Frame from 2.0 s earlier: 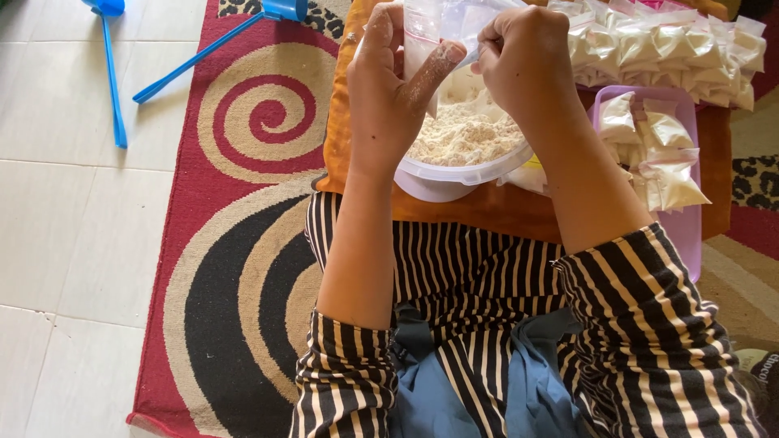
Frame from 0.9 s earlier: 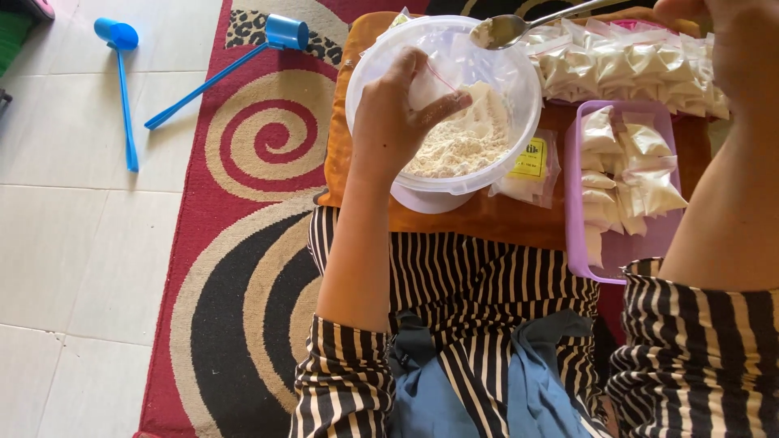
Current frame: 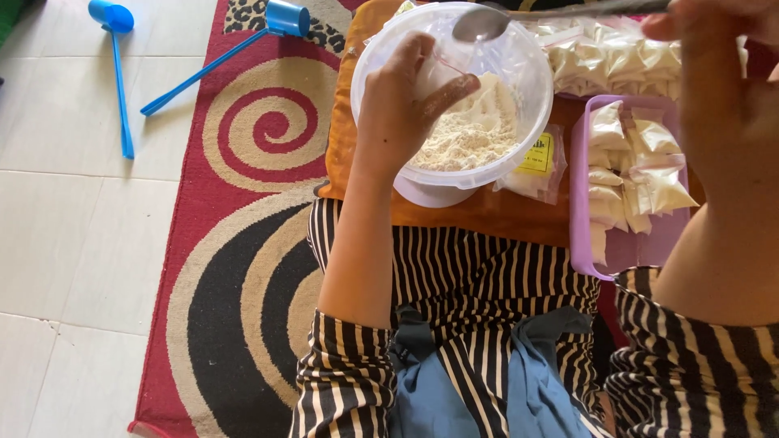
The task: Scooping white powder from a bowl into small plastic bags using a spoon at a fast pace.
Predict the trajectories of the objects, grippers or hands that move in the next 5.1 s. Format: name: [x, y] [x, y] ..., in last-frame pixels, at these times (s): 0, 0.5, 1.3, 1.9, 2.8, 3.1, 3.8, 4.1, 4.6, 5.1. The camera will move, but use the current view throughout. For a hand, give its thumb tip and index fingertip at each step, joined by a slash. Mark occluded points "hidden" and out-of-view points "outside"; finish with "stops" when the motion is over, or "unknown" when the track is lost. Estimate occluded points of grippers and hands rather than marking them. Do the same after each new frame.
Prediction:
metal spoon: [554, 15] [471, 69] [467, 77] [482, 58] [523, 35] [514, 42] [535, 16] [472, 62] [468, 66] [470, 67]
small clear zip bag: [438, 75] [396, 49] [417, 60] [415, 58] [437, 73] [434, 72] [409, 56] [420, 63] stops
left hand: [478, 86]/[439, 54] [423, 51]/[415, 38] [459, 64]/[417, 40] [447, 55]/[420, 31] [473, 86]/[436, 53] [470, 80]/[440, 49] [439, 52]/[400, 29] [460, 60]/[420, 43] stops
right hand: [692, 8]/[680, 6] [499, 33]/[501, 40] [484, 53]/[487, 61] [537, 26]/[527, 37] outside/[624, 6] [585, 2]/[590, 21] outside [489, 26]/[490, 39] [471, 58]/[474, 44] [478, 53]/[479, 61]

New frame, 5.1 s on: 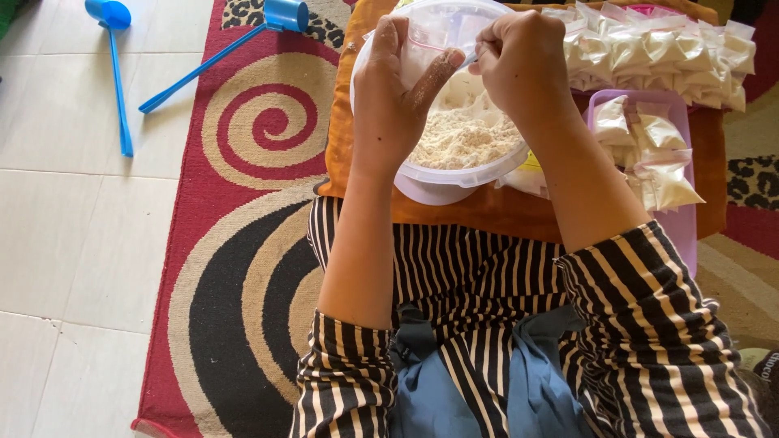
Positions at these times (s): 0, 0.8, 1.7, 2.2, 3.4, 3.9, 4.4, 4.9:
metal spoon: [470, 60] [541, 18] [530, 50] outside [471, 65] [471, 65] [470, 73] [463, 80]
small clear zip bag: [424, 55] [432, 66] [447, 77] [440, 65] [414, 51] stops
left hand: [460, 56]/[418, 40] [468, 69]/[423, 39] [488, 94]/[448, 57] [472, 70]/[435, 43] [448, 57]/[417, 26] [447, 56]/[420, 30] stops
right hand: [478, 44]/[479, 53] outside outside/[598, 13] outside/[696, 2] [498, 47]/[498, 43] [499, 46]/[498, 45] [499, 56]/[499, 46] [483, 65]/[482, 59]

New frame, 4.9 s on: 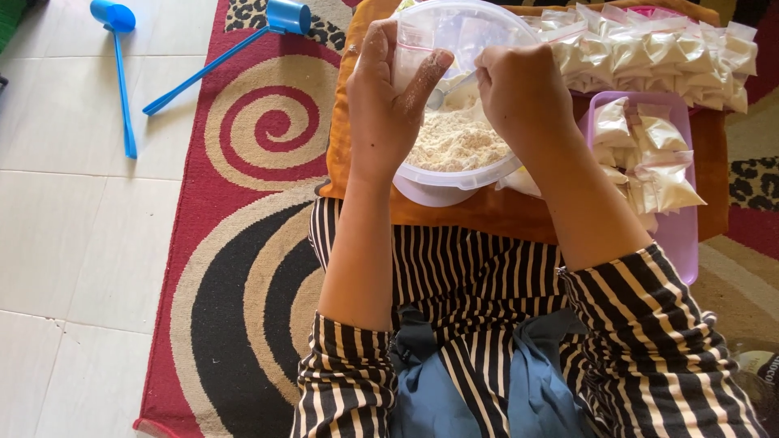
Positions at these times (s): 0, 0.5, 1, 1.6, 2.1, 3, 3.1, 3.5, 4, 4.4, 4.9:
metal spoon: [463, 80] [459, 78] [468, 68] outside [531, 49] [499, 62] [484, 70] [473, 66] [465, 63] [464, 58] [473, 47]
small clear zip bag: [411, 56] [412, 55] [413, 57] [436, 74] [444, 79] [406, 52] stops
left hand: [446, 54]/[415, 34] [446, 54]/[417, 32] [446, 56]/[417, 29] [475, 84]/[432, 48] [483, 99]/[448, 61] [435, 48]/[413, 26] [441, 53]/[414, 29] stops
right hand: [483, 66]/[482, 59] [480, 64]/[481, 66] [498, 44]/[497, 50] outside outside/[614, 16] [551, 17]/[539, 45] [519, 23]/[519, 47] [496, 31]/[498, 33] [489, 27]/[493, 50] [487, 25]/[491, 40] [502, 21]/[498, 23]

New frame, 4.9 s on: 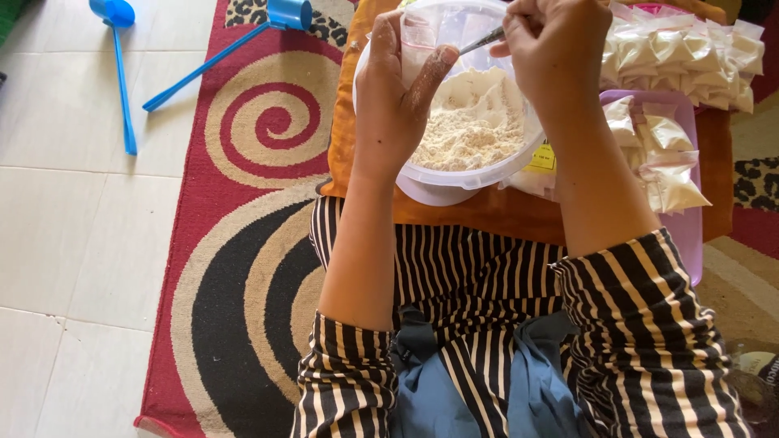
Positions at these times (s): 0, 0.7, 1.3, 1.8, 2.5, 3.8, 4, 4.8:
metal spoon: [478, 44] [583, 3] [533, 41] [521, 33] [468, 62] [529, 18] outside [531, 19]
small clear zip bag: [417, 51] [448, 78] [447, 71] [409, 44] [416, 51] [432, 62] [436, 73] [439, 65]
left hand: [453, 52]/[420, 21] [487, 96]/[444, 53] [485, 85]/[449, 55] [440, 46]/[407, 13] [454, 56]/[418, 25] [468, 68]/[427, 42] [472, 83]/[433, 49] [473, 77]/[440, 50]
right hand: [509, 18]/[504, 19] outside [623, 3]/[639, 13] outside [483, 40]/[486, 48] outside outside outside

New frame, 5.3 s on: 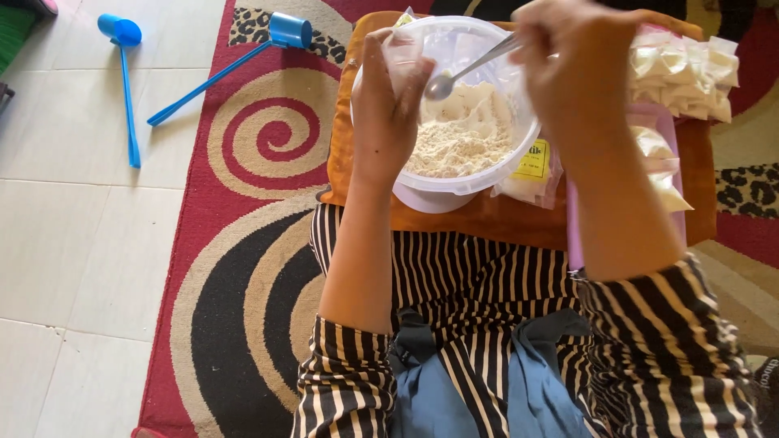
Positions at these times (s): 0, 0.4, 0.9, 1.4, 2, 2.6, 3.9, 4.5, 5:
metal spoon: [478, 62] [456, 78] [455, 81] [470, 64] [531, 9] [511, 38] [449, 90] [454, 86] [494, 64]
small clear zip bag: [403, 58] [402, 61] [403, 62] [407, 63] [429, 80] [431, 81] [396, 68] [397, 68] [405, 75]
left hand: [429, 61]/[401, 37] [432, 64]/[402, 26] [434, 65]/[410, 35] [439, 62]/[409, 36] [464, 86]/[422, 59] [468, 90]/[429, 77] [426, 65]/[403, 44] [426, 65]/[401, 42] [437, 69]/[408, 54]
right hand: [529, 18]/[515, 29] [479, 47]/[482, 49] [482, 47]/[485, 52] [514, 24]/[508, 31] outside/[636, 3] outside/[612, 5] [472, 71]/[473, 69] [489, 51]/[488, 54] [567, 23]/[556, 31]

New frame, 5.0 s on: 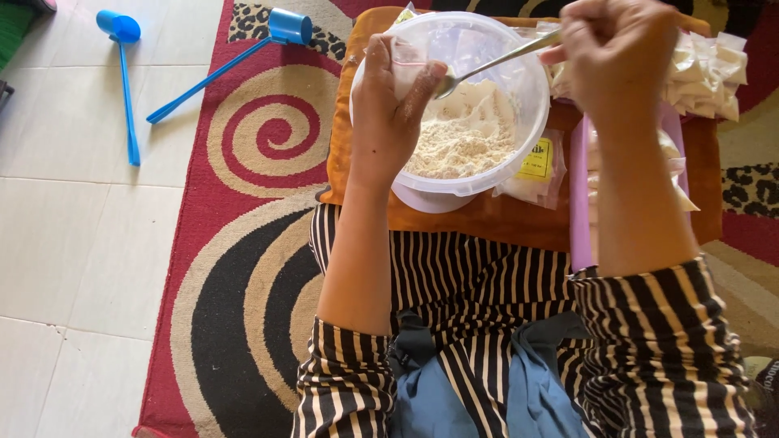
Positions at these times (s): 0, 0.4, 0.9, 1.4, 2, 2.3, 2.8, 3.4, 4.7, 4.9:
metal spoon: [499, 60] [554, 16] [537, 35] [543, 17] [467, 61] [465, 77] [465, 78] [470, 75] [523, 53] [512, 57]
small clear zip bag: [408, 71] [432, 87] [441, 85] [431, 80] [410, 68] [411, 68] [411, 68] [411, 69] [442, 87] [439, 90]
left hand: [440, 65]/[411, 49] [469, 94]/[425, 61] [479, 107]/[438, 71] [462, 83]/[426, 60] [442, 67]/[411, 53] [443, 68]/[417, 48] [443, 68]/[416, 49] [443, 69]/[416, 51] [479, 104]/[439, 77] [473, 99]/[439, 69]
right hand: [574, 17]/[563, 25] outside outside outside/[672, 0] [492, 36]/[492, 43] [483, 58]/[486, 50] [482, 56]/[484, 55] [509, 44]/[506, 37] outside/[627, 16] [592, 14]/[594, 40]

